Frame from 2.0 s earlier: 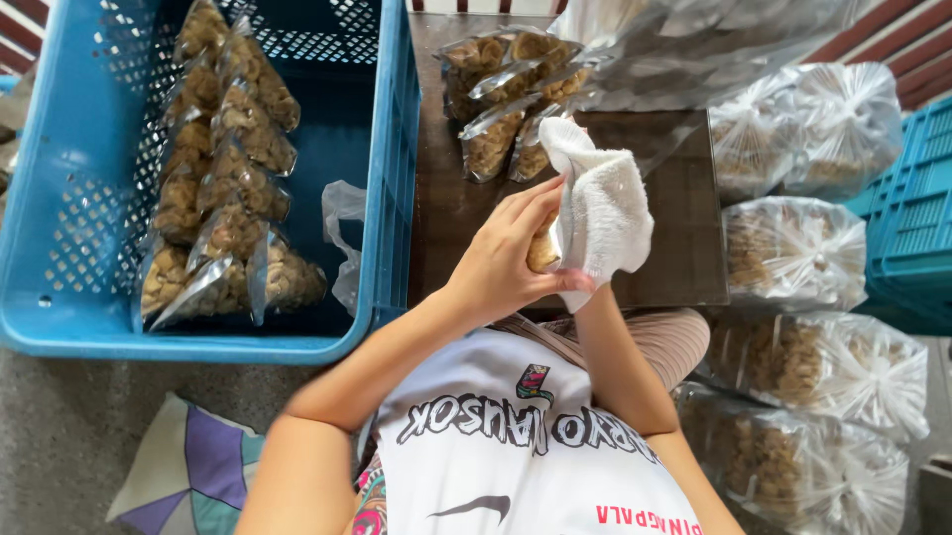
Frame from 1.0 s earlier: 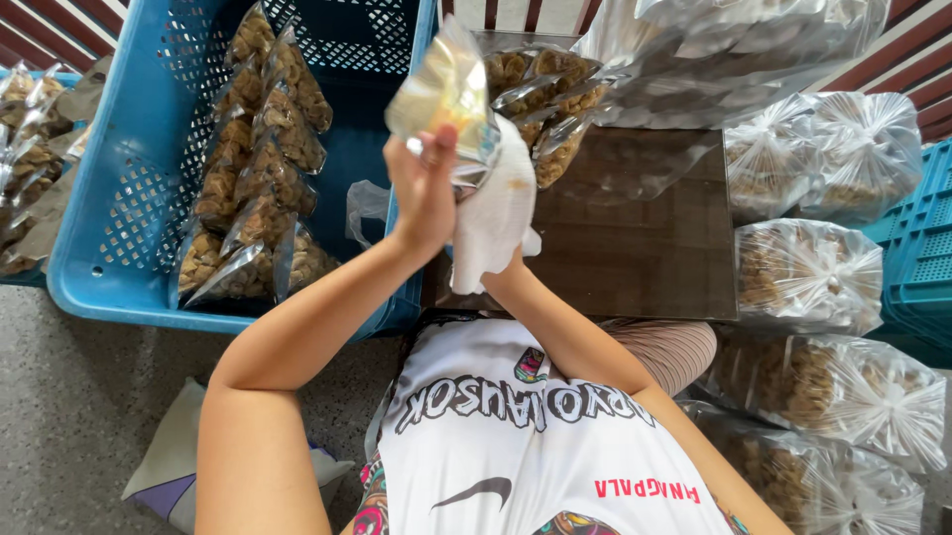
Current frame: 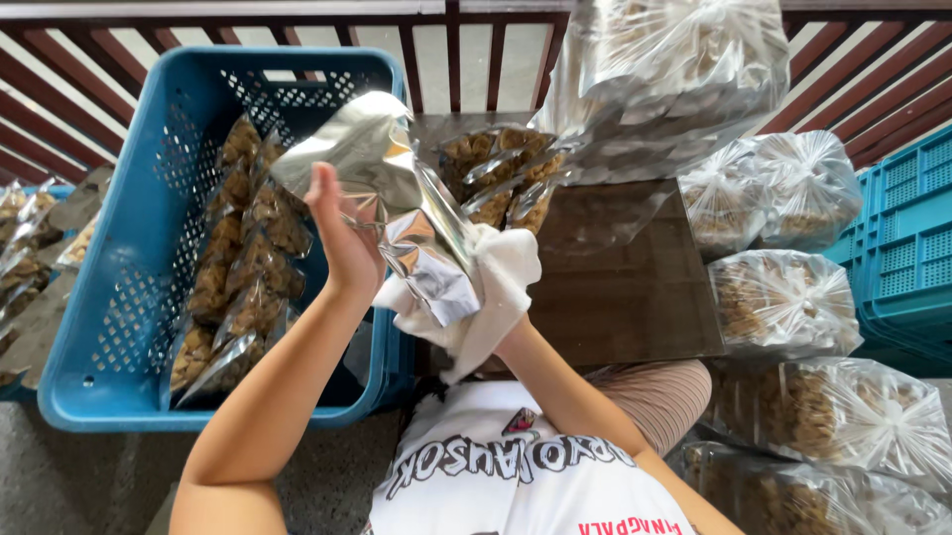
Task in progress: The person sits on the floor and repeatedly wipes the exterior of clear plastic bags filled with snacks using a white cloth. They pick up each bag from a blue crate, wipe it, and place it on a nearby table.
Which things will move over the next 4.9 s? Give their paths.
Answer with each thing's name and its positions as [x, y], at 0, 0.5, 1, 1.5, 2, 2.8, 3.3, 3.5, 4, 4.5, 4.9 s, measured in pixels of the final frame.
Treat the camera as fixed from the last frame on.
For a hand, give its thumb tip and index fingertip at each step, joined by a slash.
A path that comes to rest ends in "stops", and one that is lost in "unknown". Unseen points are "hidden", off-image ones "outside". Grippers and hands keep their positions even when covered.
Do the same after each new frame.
white cloth: [491, 297] [459, 287] [469, 271] [445, 319] [491, 320] [495, 323] [454, 276] [403, 278] [462, 279] [566, 262] [605, 321]
clear foil-backed snack pouch: [387, 201] [432, 193] [470, 207] [388, 192] [439, 235] hidden hidden hidden hidden hidden [460, 209]
clear foil-backed snack pouch: [291, 347] [291, 347] [291, 347] [291, 347] [291, 347] [291, 347] [291, 347] [291, 347] [283, 361] [346, 251] [531, 331]
left hand: [327, 163]/[350, 150] [384, 182]/[396, 139] [466, 228]/[468, 178] [358, 185]/[362, 150] [436, 203]/[429, 199] [468, 203]/[445, 160] [416, 218]/[429, 216] [300, 200]/[312, 199] [252, 379]/[251, 377] [302, 260]/[292, 243] [517, 253]/[526, 244]
right hand: [431, 276]/[445, 249] [471, 264]/[457, 241] [464, 244]/[496, 177] [440, 306]/[463, 240] [514, 285]/[513, 279] [518, 293]/[526, 285] [498, 304]/[488, 275] [512, 292]/[487, 268] [449, 283]/[448, 253] [535, 259]/[537, 228] [567, 307]/[573, 282]

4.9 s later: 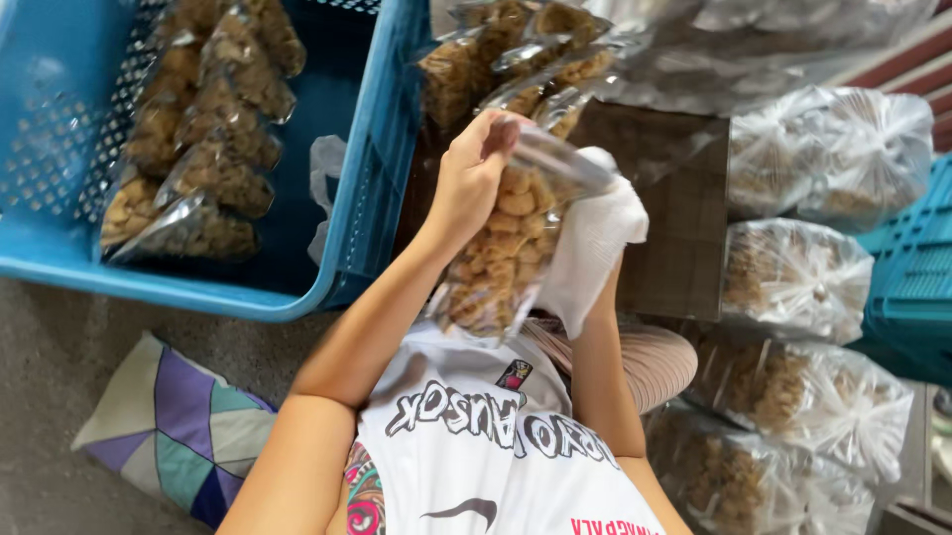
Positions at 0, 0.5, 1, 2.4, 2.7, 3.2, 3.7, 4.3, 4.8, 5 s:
white cloth: [595, 238] [606, 237] [557, 190] [623, 201] [577, 195] [614, 229] [585, 198] [534, 156] [533, 136] [551, 113]
clear foil-backed snack pouch: [509, 230] [494, 260] [492, 273] [521, 263] [518, 264] [525, 253] [533, 206] [523, 209] [507, 102] [524, 150]
left hand: [515, 135]/[528, 125] [527, 172]/[519, 167] [526, 183]/[533, 176] [530, 177]/[529, 178] [542, 176]/[552, 171] [548, 154]/[546, 155] [521, 103]/[521, 68] [491, 154]/[524, 152] [464, 112]/[497, 105] [503, 185]/[517, 132]
right hand: [557, 214]/[572, 187] [607, 222]/[634, 198] [547, 215]/[545, 184] [589, 224]/[585, 196] [557, 208]/[558, 186] [596, 237]/[604, 220] [570, 198]/[553, 185] [504, 161]/[513, 129] [488, 176]/[503, 139] [519, 146]/[532, 106]

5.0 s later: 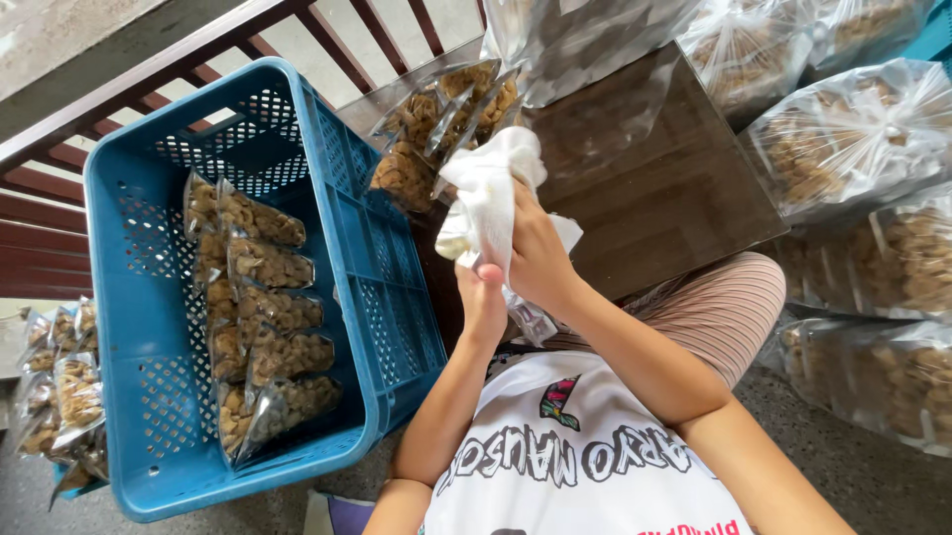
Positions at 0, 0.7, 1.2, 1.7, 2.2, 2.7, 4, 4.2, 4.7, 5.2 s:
white cloth: [491, 196] [512, 205] [538, 255] [510, 244] [529, 247] [563, 275] [446, 237] [377, 282] [372, 247] [395, 266]
clear foil-backed snack pouch: [479, 245] [457, 202] [428, 191] [434, 181] [494, 184] [580, 155] [520, 159] stops
clear foil-backed snack pouch: [289, 409] [289, 409] [289, 409] [289, 409] [289, 409] [289, 409] [289, 409] [289, 409] [253, 430] [107, 435]
left hand: [483, 275]/[483, 214] [452, 227]/[478, 230] [348, 232]/[392, 179] [394, 199]/[430, 166] [465, 209]/[484, 196] [580, 173]/[565, 137] [397, 201]/[392, 198] [266, 207]/[255, 202] [237, 455]/[226, 452] [199, 362]/[181, 369]
right hand: [481, 236]/[473, 200] [484, 251]/[477, 236] [508, 254]/[514, 240] [508, 291]/[502, 240] [510, 264]/[512, 235] [551, 224]/[584, 185] [518, 189]/[487, 204] [414, 252]/[400, 273] [324, 246]/[317, 254] [360, 250]/[350, 246]

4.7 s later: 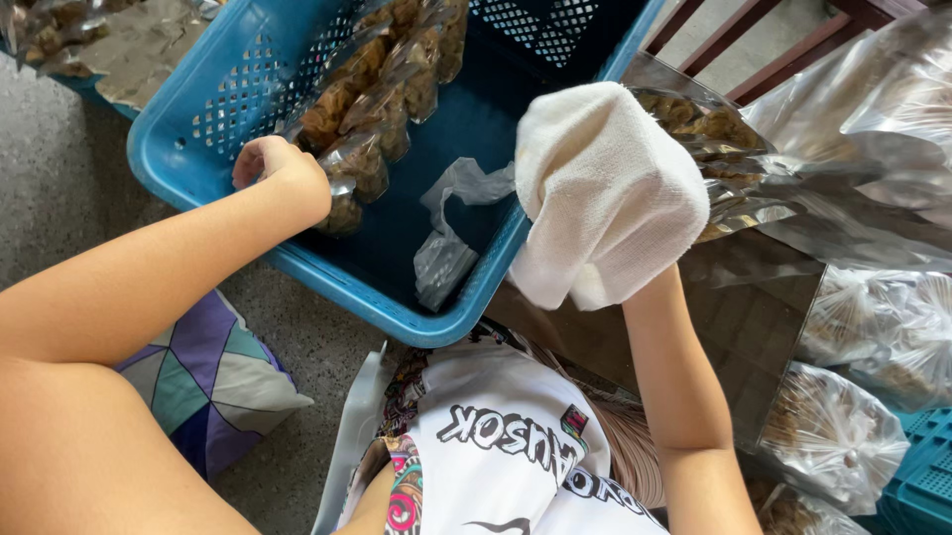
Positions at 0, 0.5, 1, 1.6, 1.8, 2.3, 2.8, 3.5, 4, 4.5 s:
white cloth: [607, 193] [620, 230] [749, 405] [735, 387] [700, 362] [707, 367] [717, 391] [709, 361] [699, 348] [679, 356]
clear foil-backed snack pouch: [330, 208] [612, 193] [673, 406] [640, 392] [631, 392] [649, 405] [646, 388] [645, 365] [637, 356] [635, 335]
left hand: [278, 207]/[268, 193] [538, 168]/[530, 161] [734, 317]/[696, 305] [702, 316]/[679, 317] [695, 318]/[682, 311] [691, 329]/[706, 327] [689, 309]/[687, 323] [694, 300]/[699, 301] [686, 326]/[715, 308] [700, 275]/[699, 276]
right hand: [578, 152]/[556, 147] [617, 191]/[605, 178] [740, 361]/[751, 353] [708, 364]/[746, 348] [671, 363]/[704, 347] [706, 352]/[723, 327] [720, 379]/[749, 352] [713, 361]/[739, 335] [701, 343]/[702, 304] [697, 348]/[718, 331]

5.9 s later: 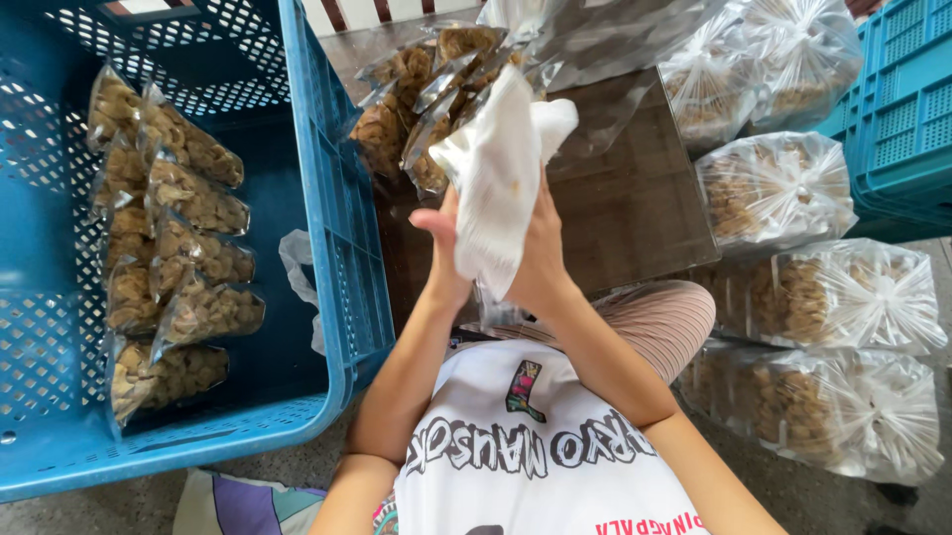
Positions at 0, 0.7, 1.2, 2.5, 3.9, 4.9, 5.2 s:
white cloth: [501, 178] [538, 188] [538, 238] [540, 234] [525, 262] [400, 199] [379, 227]
clear foil-backed snack pouch: [479, 201] [476, 160] [429, 136] [510, 202] [564, 94] [560, 85] [560, 85]
clear foil-backed snack pouch: [211, 314] [211, 314] [211, 314] [211, 314] [211, 314] [211, 314] [190, 324]
left hand: [421, 223]/[482, 165] [487, 202]/[489, 202] [364, 148]/[400, 134] [507, 194]/[503, 181] [573, 171]/[563, 132] unknown
right hand: [466, 234]/[486, 176] [474, 216]/[490, 193] [488, 251]/[512, 213] [514, 182]/[560, 113] [546, 152]/[576, 121] [517, 167]/[462, 159] [388, 192]/[348, 187]

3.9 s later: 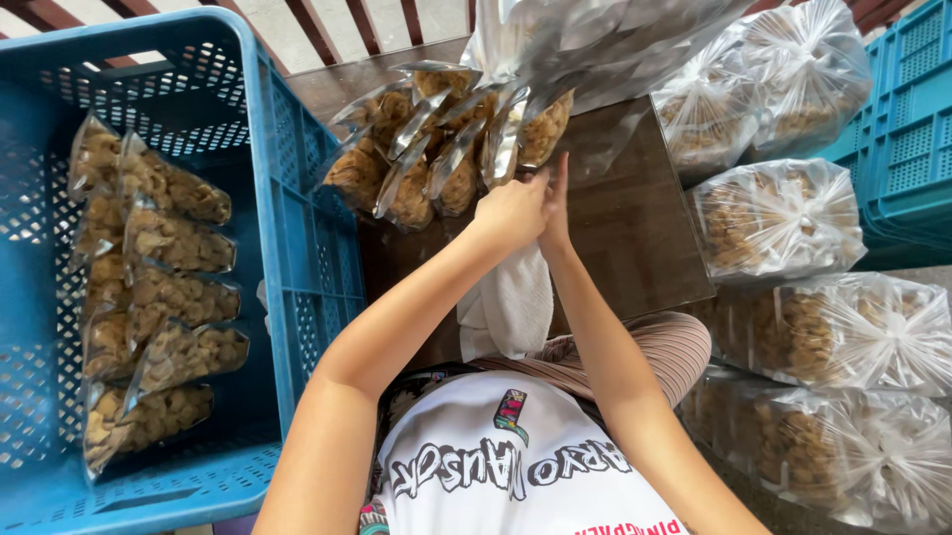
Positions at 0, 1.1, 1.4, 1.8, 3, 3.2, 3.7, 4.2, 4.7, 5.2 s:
white cloth: [509, 297] [364, 256] [343, 286] [348, 275] [564, 291] [551, 265] [530, 287] [543, 274] [565, 244] [489, 273]
clear foil-backed snack pouch: [190, 355] [190, 355] [176, 370] [115, 349] [477, 343] [484, 357] [486, 358] [493, 352] [482, 339] [482, 358]
right hand: [526, 188]/[556, 155] [477, 223]/[424, 216] [347, 254]/[312, 247] [306, 301]/[286, 266] [523, 312]/[521, 277] [507, 299]/[506, 263] [502, 319]/[491, 283] [512, 318]/[496, 286] [531, 281]/[519, 248] [480, 298]/[455, 275]

